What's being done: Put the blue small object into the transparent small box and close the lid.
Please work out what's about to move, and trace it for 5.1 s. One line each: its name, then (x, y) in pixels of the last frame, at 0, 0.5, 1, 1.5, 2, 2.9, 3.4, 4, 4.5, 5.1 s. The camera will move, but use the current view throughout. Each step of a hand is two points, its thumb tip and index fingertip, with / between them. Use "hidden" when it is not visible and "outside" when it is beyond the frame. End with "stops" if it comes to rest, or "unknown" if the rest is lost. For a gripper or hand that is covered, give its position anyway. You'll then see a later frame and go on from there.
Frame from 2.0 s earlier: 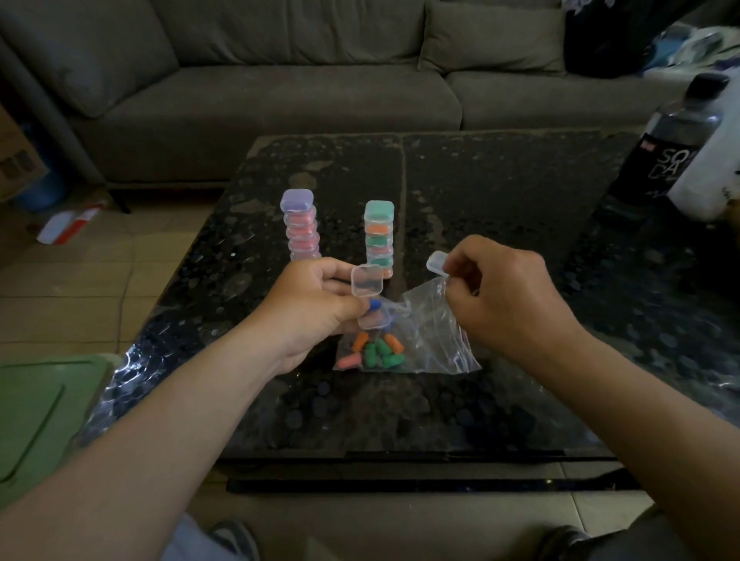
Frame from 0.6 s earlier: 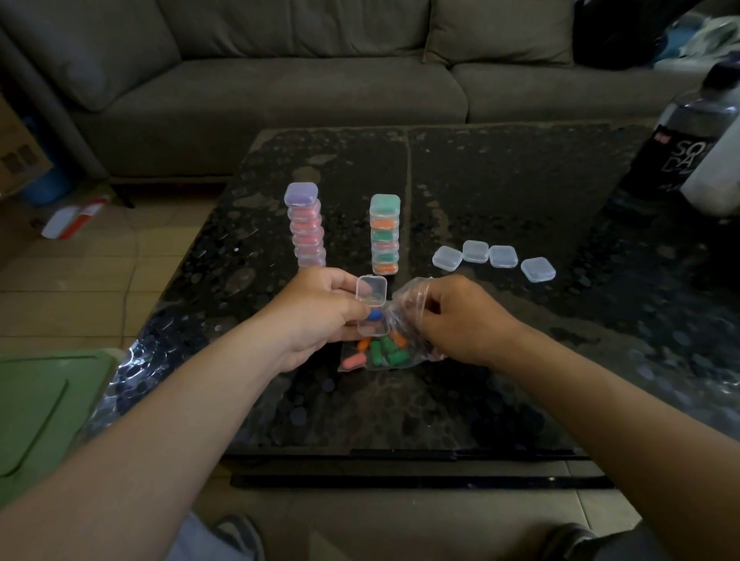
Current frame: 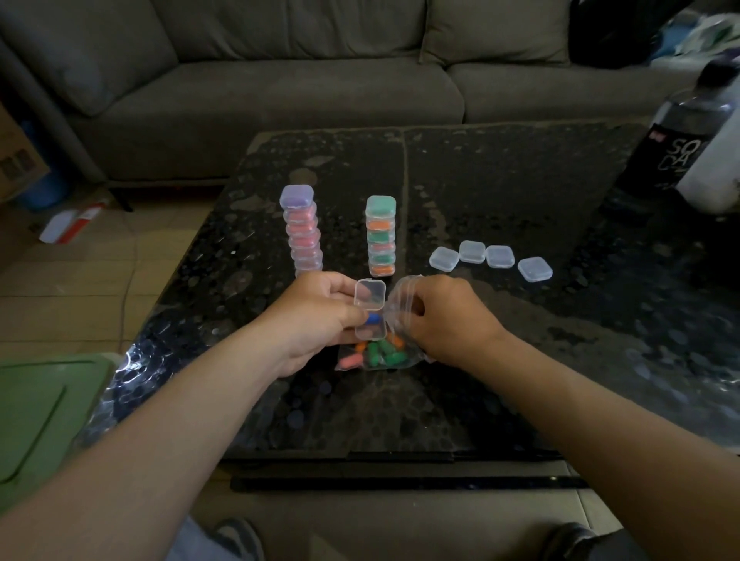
small transparent box with blue earplugs: (370, 311) (369, 313) (370, 311) (389, 289) (391, 289) (392, 298) (400, 292) stops
blue foam earplug: (372, 318) (372, 318) (371, 318) (393, 297) (394, 295) (396, 301) hidden hidden hidden hidden
blue foam earplug: hidden hidden (432, 290) (404, 302) (396, 308) (394, 307) hidden hidden hidden hidden
left hand: (375, 318)/(375, 299) (383, 317)/(375, 299) (375, 314)/(372, 296) (393, 291)/(395, 278) (392, 293)/(397, 276) (388, 296)/(396, 283) (392, 307)/(403, 282) (391, 303)/(407, 283) (392, 304)/(407, 288) (387, 306)/(403, 293)
right hand: (391, 310)/(388, 304) (419, 304)/(417, 308) (424, 298)/(426, 283) (410, 307)/(389, 284) (407, 304)/(393, 296) (391, 322)/(387, 256) (400, 298)/(404, 284) (404, 301)/(406, 289) stops

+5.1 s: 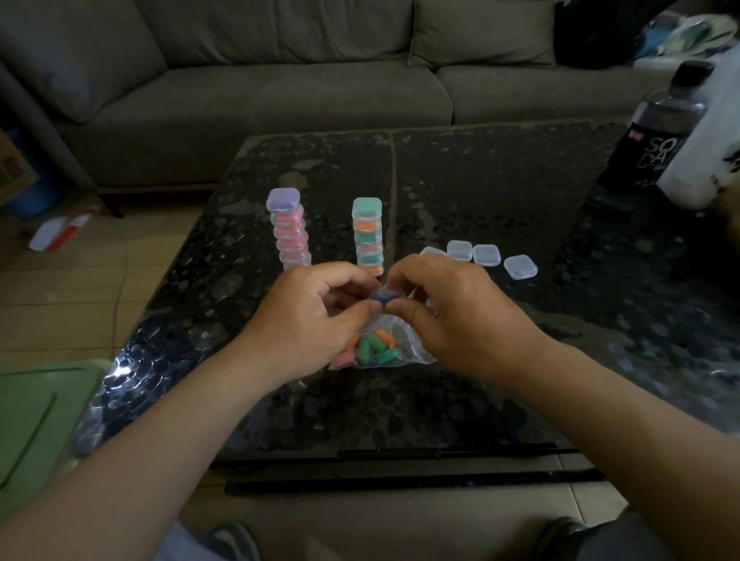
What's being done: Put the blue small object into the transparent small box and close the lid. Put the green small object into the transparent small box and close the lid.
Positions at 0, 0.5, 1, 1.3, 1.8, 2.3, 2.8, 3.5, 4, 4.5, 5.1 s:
small transparent box with blue earplugs: (385, 295) (392, 245) (370, 186) (367, 188) (367, 193) stops
small transparent hinged box: (520, 267) (520, 267) (520, 267) (520, 267) (520, 267) (520, 267) (520, 267) hidden hidden hidden (480, 237)
left hand: (374, 306)/(388, 293) (364, 275)/(369, 226) (370, 248)/(352, 179) (364, 243)/(349, 181) (363, 246)/(351, 188) (361, 246)/(349, 190) (359, 247)/(347, 190) (460, 257)/(467, 242) (535, 265)/(529, 266) (543, 284)/(549, 282) (490, 242)/(488, 227)
right hand: (387, 302)/(388, 293) (399, 251)/(397, 229) (379, 250)/(376, 191) (375, 249)/(373, 194) (375, 252)/(374, 195) (375, 251)/(374, 200) (376, 252)/(375, 199) (477, 251)/(480, 228) (540, 272)/(547, 258) (550, 278)/(553, 255) (480, 230)/(479, 226)

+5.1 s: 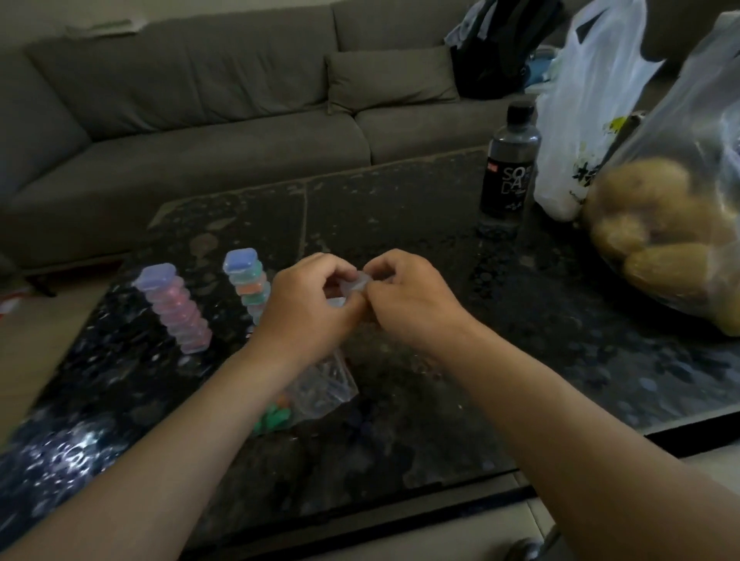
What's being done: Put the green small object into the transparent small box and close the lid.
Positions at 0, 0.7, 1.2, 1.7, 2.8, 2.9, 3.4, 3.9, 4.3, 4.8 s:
small transparent hinged box: (355, 283) (274, 332) (251, 327) (229, 374) (239, 391) (240, 391) (241, 391) (242, 390) (235, 391) (234, 383)
green foam earplug: hidden hidden hidden hidden hidden hidden hidden hidden (292, 381) (288, 342)
clear plastic zip bag: (312, 391) (312, 391) (312, 391) (312, 391) (255, 410) (255, 410) (244, 416) (236, 415) (225, 415) (179, 438)
left hand: (359, 289)/(356, 275) (266, 326)/(274, 313) (253, 318)/(250, 290) (239, 372)/(240, 335) (249, 395)/(251, 358) (247, 396)/(251, 359) (248, 398)/(251, 359) (252, 396)/(253, 357) (253, 394)/(249, 361) (256, 378)/(248, 346)
right hand: (345, 279)/(347, 275) (272, 348)/(264, 328) (277, 364)/(256, 335) (325, 359)/(313, 353) (284, 410)/(278, 410) (289, 414)/(286, 416) (275, 410)/(275, 407) (275, 388)/(277, 392) (302, 378)/(298, 374) (293, 347)/(274, 338)

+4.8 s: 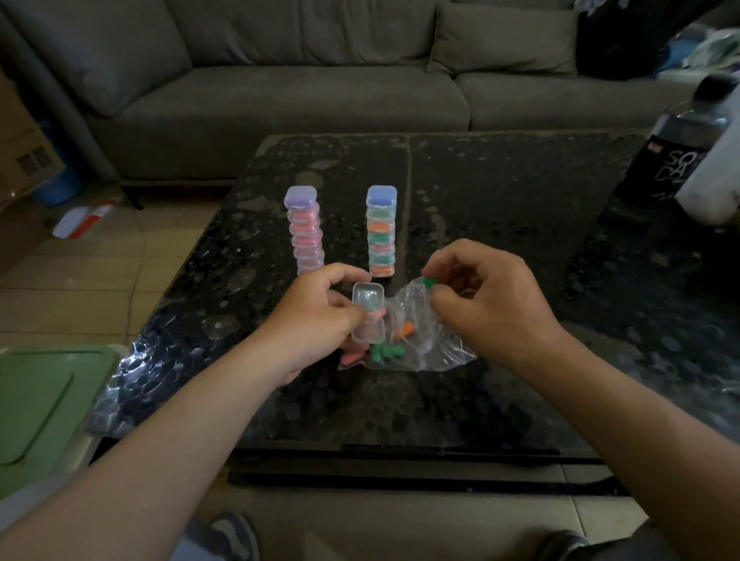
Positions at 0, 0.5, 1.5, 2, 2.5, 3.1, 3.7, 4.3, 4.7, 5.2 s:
small transparent hinged box: (369, 312) (390, 310) (364, 316) (366, 321) (369, 321) (366, 302) (386, 288) (384, 285) (382, 275) (393, 283)
green foam earplug: (430, 283) (393, 312) (367, 326) (371, 330) (374, 332) (371, 310) (391, 300) (389, 297) (386, 284) hidden
green foam earplug: (394, 350) (394, 350) (394, 350) (394, 350) (390, 354) (440, 303) (404, 297) (385, 301) (384, 287) hidden
clear plastic zip bag: (408, 332) (408, 332) (408, 332) (401, 340) (397, 342) (396, 333) stops
left hand: (383, 313)/(379, 281) (386, 310)/(395, 274) (378, 324)/(376, 283) (382, 328)/(378, 289) (378, 331)/(379, 289) (374, 312)/(372, 270) (391, 294)/(385, 252) (390, 292)/(385, 251) (377, 278)/(384, 247) (382, 294)/(391, 271)
right hand: (431, 291)/(421, 276) (405, 312)/(391, 287) (446, 302)/(437, 304) (400, 346)/(406, 348) (401, 347)/(398, 350) (450, 308)/(439, 300) (412, 299)/(381, 288) (401, 300)/(382, 285) (397, 305)/(389, 237) (401, 293)/(386, 268)

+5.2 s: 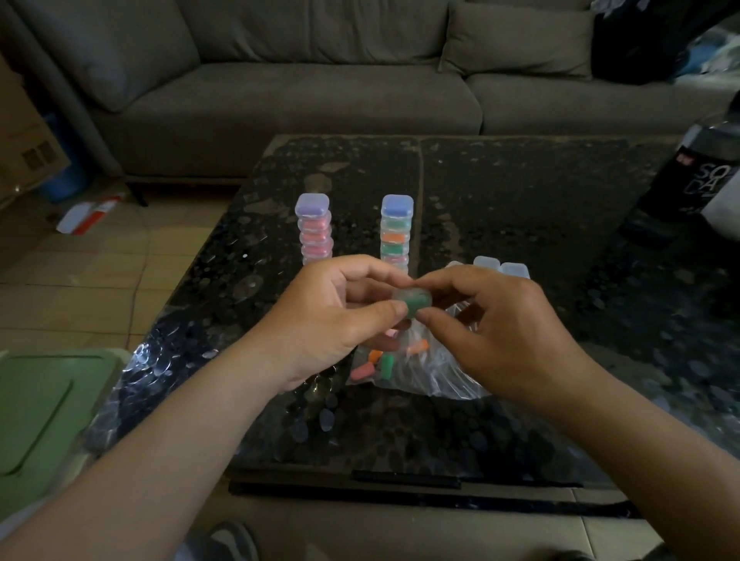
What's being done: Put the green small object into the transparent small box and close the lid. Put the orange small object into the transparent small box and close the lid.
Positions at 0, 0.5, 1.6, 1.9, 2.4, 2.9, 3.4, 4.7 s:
small transparent hinged box: (410, 302) (411, 299) (379, 231) (312, 174) (309, 184) (310, 189) stops
left hand: (399, 313)/(409, 289) (403, 312)/(417, 287) (357, 255)/(353, 208) (294, 213)/(275, 157) (301, 216)/(280, 164) (298, 222)/(278, 169) (297, 223)/(280, 171) (438, 299)/(444, 263)
right hand: (419, 313)/(404, 286) (421, 306)/(403, 283) (386, 251)/(384, 203) (330, 255)/(325, 176) (323, 267)/(319, 177) (321, 269)/(316, 183) (320, 270)/(319, 185) (457, 290)/(455, 249)

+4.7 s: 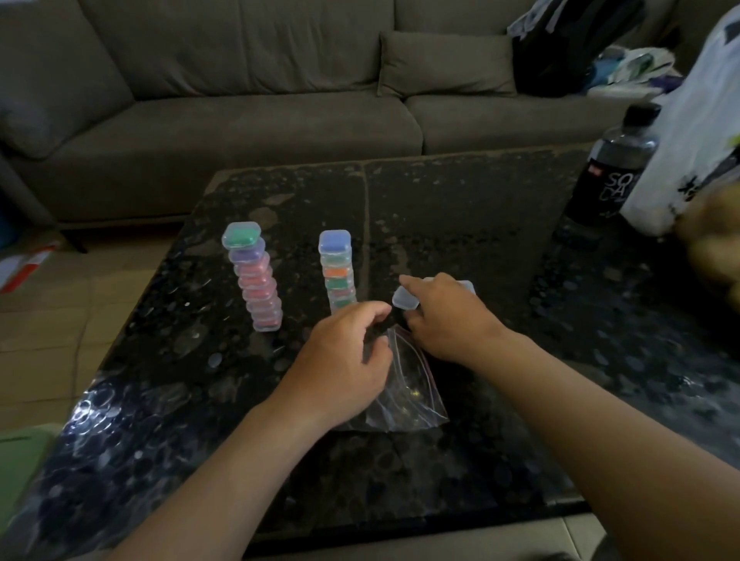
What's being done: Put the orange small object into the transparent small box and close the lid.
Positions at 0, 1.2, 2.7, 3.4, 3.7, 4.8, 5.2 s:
small transparent hinged box: (406, 298) (375, 304) (336, 324) (339, 354) (340, 355) (350, 344) (348, 343)
orange foam earplug: (369, 384) (369, 384) (369, 384) (369, 384) (369, 380) (360, 342) (355, 346)
clear plastic zip bag: (400, 387) (400, 387) (400, 387) (367, 391) (365, 391) (366, 401) (366, 401)
left hand: (385, 330)/(388, 292) (360, 308)/(368, 290) (340, 319)/(335, 290) (342, 350)/(341, 322) (343, 352)/(342, 324) (348, 340)/(353, 310) (350, 342)/(351, 304)
right hand: (407, 315)/(402, 274) (379, 303)/(369, 297) (402, 328)/(398, 322) (372, 373)/(368, 379) (370, 371)/(368, 370) (371, 344)/(347, 317) (365, 345)/(345, 317)

